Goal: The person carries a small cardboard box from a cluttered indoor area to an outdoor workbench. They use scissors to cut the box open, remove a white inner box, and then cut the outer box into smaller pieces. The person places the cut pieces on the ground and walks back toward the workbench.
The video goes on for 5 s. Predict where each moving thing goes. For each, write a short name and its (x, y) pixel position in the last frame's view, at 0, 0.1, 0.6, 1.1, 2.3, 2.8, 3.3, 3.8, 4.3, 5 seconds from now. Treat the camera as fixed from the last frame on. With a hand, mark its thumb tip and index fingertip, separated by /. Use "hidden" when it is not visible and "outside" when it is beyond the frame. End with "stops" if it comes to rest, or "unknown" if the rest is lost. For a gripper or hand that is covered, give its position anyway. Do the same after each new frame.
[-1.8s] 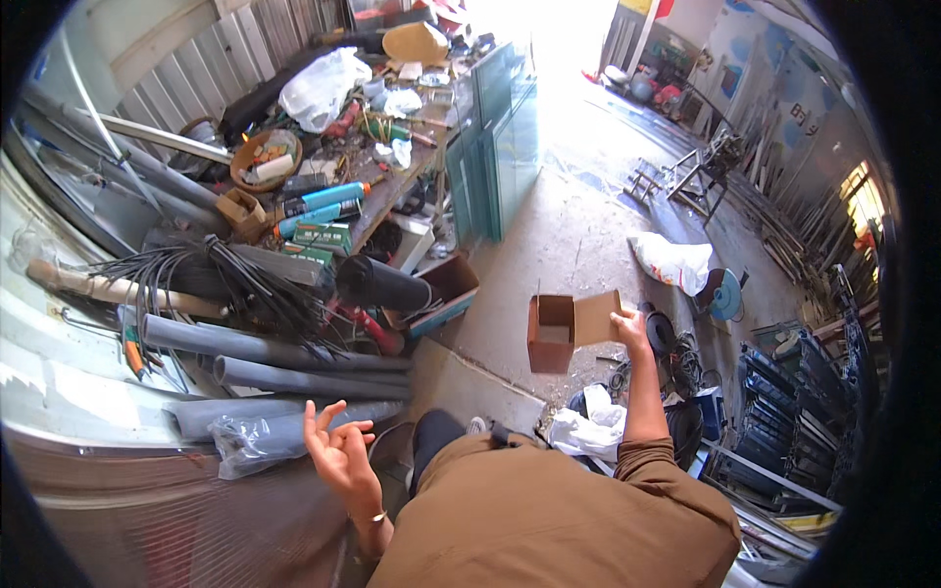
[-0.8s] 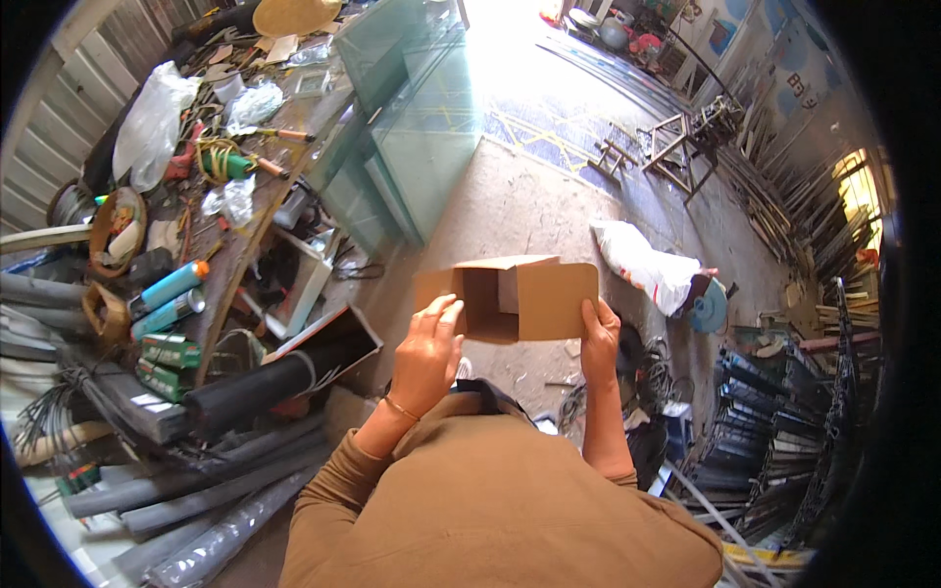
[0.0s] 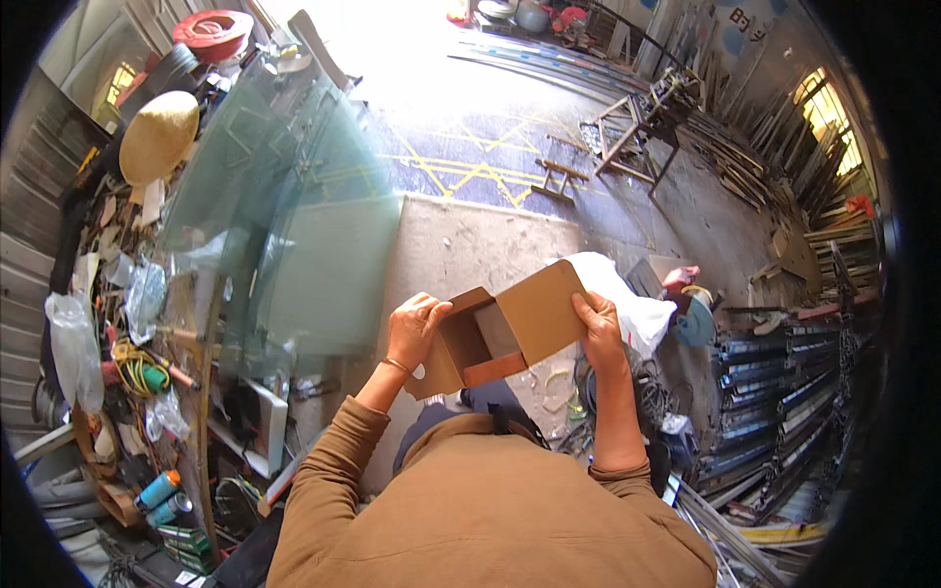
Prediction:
small brown cardboard box: (485, 338) (483, 307) (481, 170) (456, 79) (438, 5) outside outside outside outside outside
left hand: (449, 307)/(443, 313) (453, 276)/(445, 281) (451, 152)/(437, 151) (454, 83)/(432, 69) (425, 11)/(424, 12) outside outside outside outside outside
right hand: (577, 298)/(562, 292) (568, 264)/(553, 257) (537, 126)/(524, 127) (504, 53)/(495, 54) outside outside outside outside outside outside

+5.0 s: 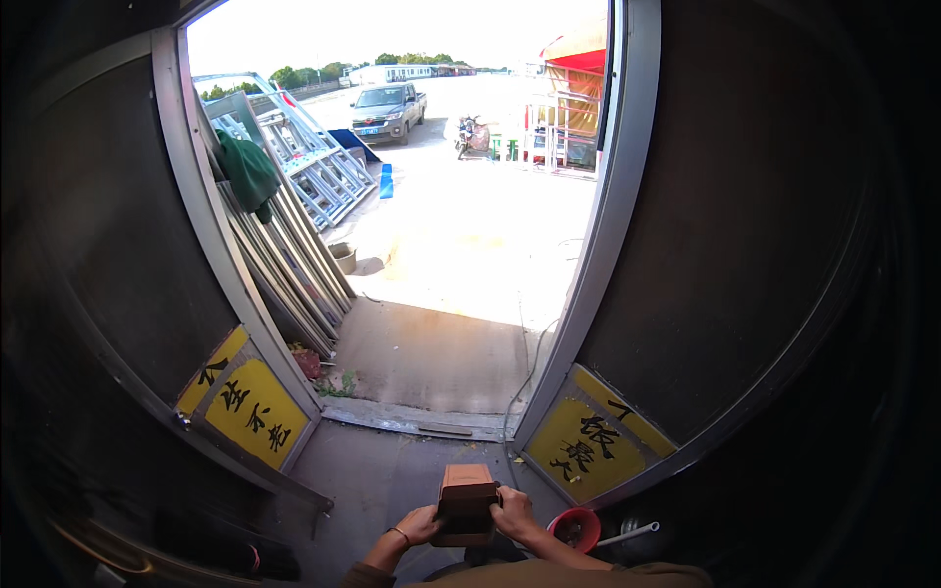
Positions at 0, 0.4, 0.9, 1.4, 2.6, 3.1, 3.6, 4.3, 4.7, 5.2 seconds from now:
small brown cardboard box: (466, 503) (429, 372) (390, 306) (451, 219) (507, 165) (529, 157) (549, 153) (583, 147) (584, 148) (610, 148)
left hand: (449, 518)/(448, 513) (416, 388)/(405, 400) (377, 313)/(373, 318) (444, 220)/(445, 227) (503, 164)/(503, 169) (523, 156)/(523, 159) (545, 152)/(544, 156) (578, 145)/(578, 148) (581, 147)/(581, 149) (605, 146)/(605, 149)
right hand: (493, 503)/(497, 498) (449, 369)/(454, 365) (471, 320)/(470, 334) (520, 341)/(521, 345) (552, 223)/(550, 225) (557, 220)/(560, 222) (579, 195)/(578, 197) (596, 197)/(595, 198) (609, 171)/(608, 172) (627, 183)/(626, 184)

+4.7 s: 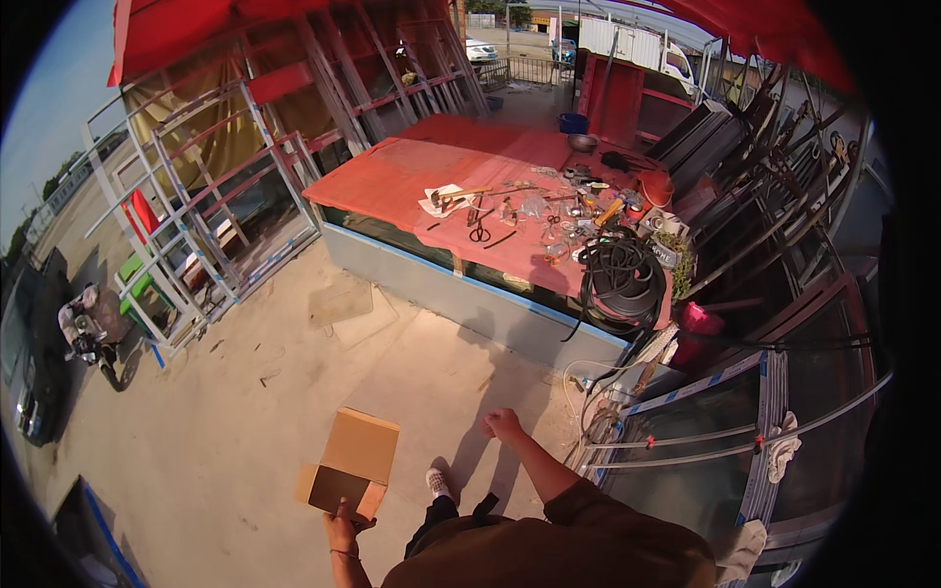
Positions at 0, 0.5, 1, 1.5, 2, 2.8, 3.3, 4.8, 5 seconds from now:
small brown cardboard box: (350, 470) (400, 292) (404, 240) (433, 189) (462, 188) (470, 185) (468, 189) (468, 177) (466, 179)
large black scissors: (478, 228) (478, 228) (478, 228) (476, 231) (494, 215) (473, 170) (472, 169) (492, 142) (492, 142)
left hand: (346, 495)/(355, 501) (380, 306)/(386, 315) (390, 251)/(393, 257) (421, 203)/(419, 205) (453, 201)/(450, 205) (465, 195)/(467, 203) (464, 198)/(464, 200) (465, 184)/(468, 188) (464, 181)/(466, 184)
right hand: (487, 417)/(484, 419) (548, 381)/(545, 383) (481, 249)/(479, 250) (478, 238)/(484, 237) (490, 231)/(497, 238) (477, 192)/(470, 204) (474, 196)/(467, 208) (484, 197)/(490, 188) (481, 201)/(486, 191)

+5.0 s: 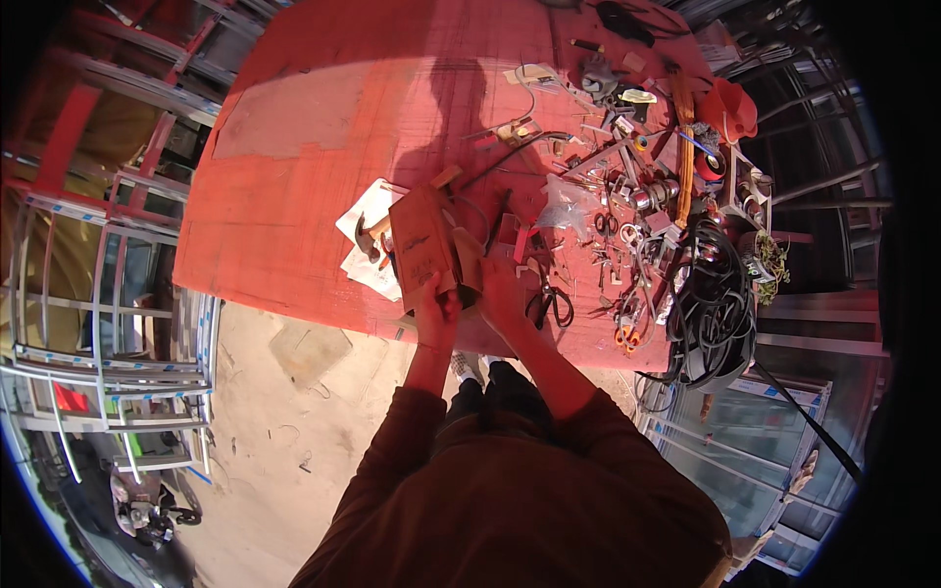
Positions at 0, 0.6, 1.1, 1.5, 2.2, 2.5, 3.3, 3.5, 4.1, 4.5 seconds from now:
small brown cardboard box: (428, 245) (413, 273) (425, 282) (411, 271) (427, 277) (431, 276) (446, 282) stops
large black scissors: (548, 297) (548, 297) (548, 297) (548, 297) (542, 304) (528, 347) (477, 323) (485, 321) (494, 321) (492, 322)
torn cardboard flap: hidden hidden (496, 305) (547, 289) (541, 276) stops
left hand: (433, 271)/(442, 275) (439, 297)/(443, 314) (447, 319)/(444, 342) (368, 310)/(372, 333) (385, 301)/(393, 315) (402, 302)/(412, 314) (449, 314)/(455, 332) (457, 316)/(461, 335) (457, 316)/(476, 318) (459, 317)/(482, 318)
right hand: (485, 287)/(486, 256) (476, 297)/(471, 290) (510, 293)/(513, 288) (568, 274)/(572, 278) (545, 320)/(560, 312) (542, 369)/(546, 371) (486, 315)/(472, 349) (486, 314)/(476, 345) (483, 310)/(483, 339) (487, 301)/(484, 325)

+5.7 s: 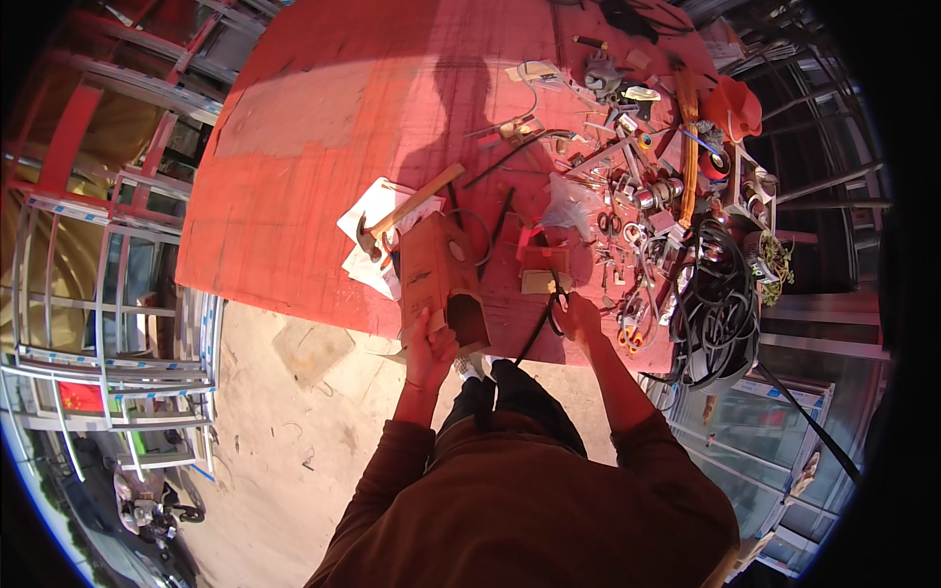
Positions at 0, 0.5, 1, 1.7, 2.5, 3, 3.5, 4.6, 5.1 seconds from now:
small brown cardboard box: (441, 279) (447, 302) (444, 302) (447, 305) (459, 312) (468, 314) (462, 301) (476, 289) (476, 286)
large black scissors: (559, 300) (561, 282) (561, 282) (561, 282) (561, 282) (561, 282) (561, 286) (495, 351) (485, 337)
left hand: (422, 309)/(430, 332) (434, 327)/(436, 351) (422, 331)/(426, 347) (387, 328)/(394, 345) (444, 344)/(422, 334) (445, 343)/(434, 331) (440, 322)/(435, 308) (449, 311)/(444, 303) (455, 311)/(448, 305)
right hand: (549, 302)/(567, 306) (469, 304)/(468, 265) (475, 304)/(474, 289) (482, 325)/(487, 302) (496, 332)/(497, 298) (510, 333)/(506, 294) (548, 306)/(559, 301) (491, 342)/(490, 362) (473, 332)/(480, 336)

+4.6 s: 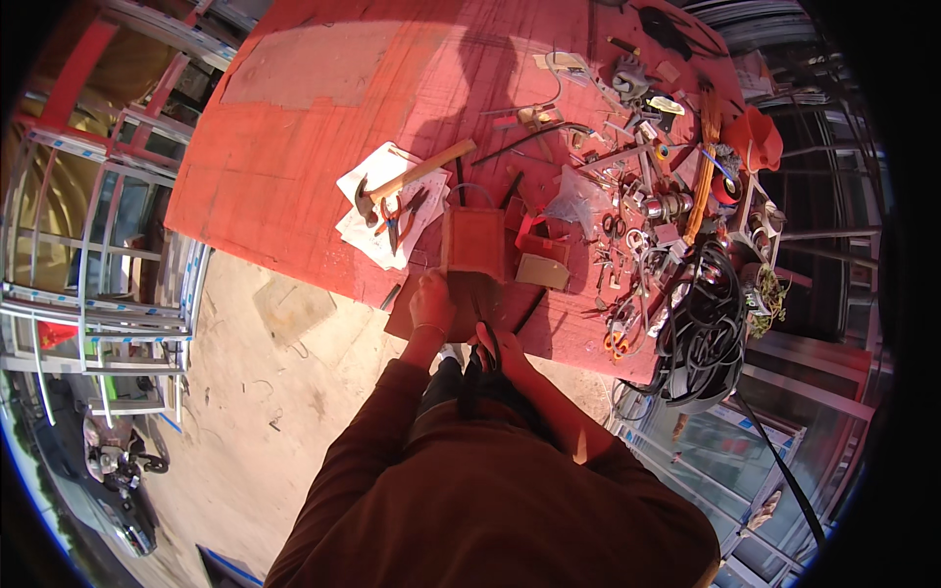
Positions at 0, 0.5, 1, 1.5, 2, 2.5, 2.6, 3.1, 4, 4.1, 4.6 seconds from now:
small brown cardboard box: (470, 269) (471, 266) (475, 265) (488, 268) (488, 271) (523, 284) (524, 275) (456, 267) (473, 275) (479, 276) (471, 288)
large black scissors: (484, 337) (476, 321) (475, 312) (481, 301) (484, 296) (518, 307) (514, 313) (567, 293) hidden hidden hidden
left hand: (440, 288)/(436, 279) (445, 289)/(439, 282) (448, 286)/(444, 282) (466, 294)/(457, 289) (469, 291)/(461, 290) (501, 309)/(491, 293) (495, 297)/(486, 284) (436, 276)/(436, 273) (457, 254)/(459, 234) (461, 256)/(463, 240) (446, 286)/(450, 276)
right hand: (479, 326)/(474, 347) (462, 313)/(468, 319) (465, 313)/(468, 325) (474, 298)/(470, 312) (479, 289)/(472, 312) (518, 300)/(505, 330) (507, 317)/(501, 340) (562, 295)/(579, 282) (481, 262)/(487, 235) (480, 260)/(487, 233) (489, 285)/(498, 232)

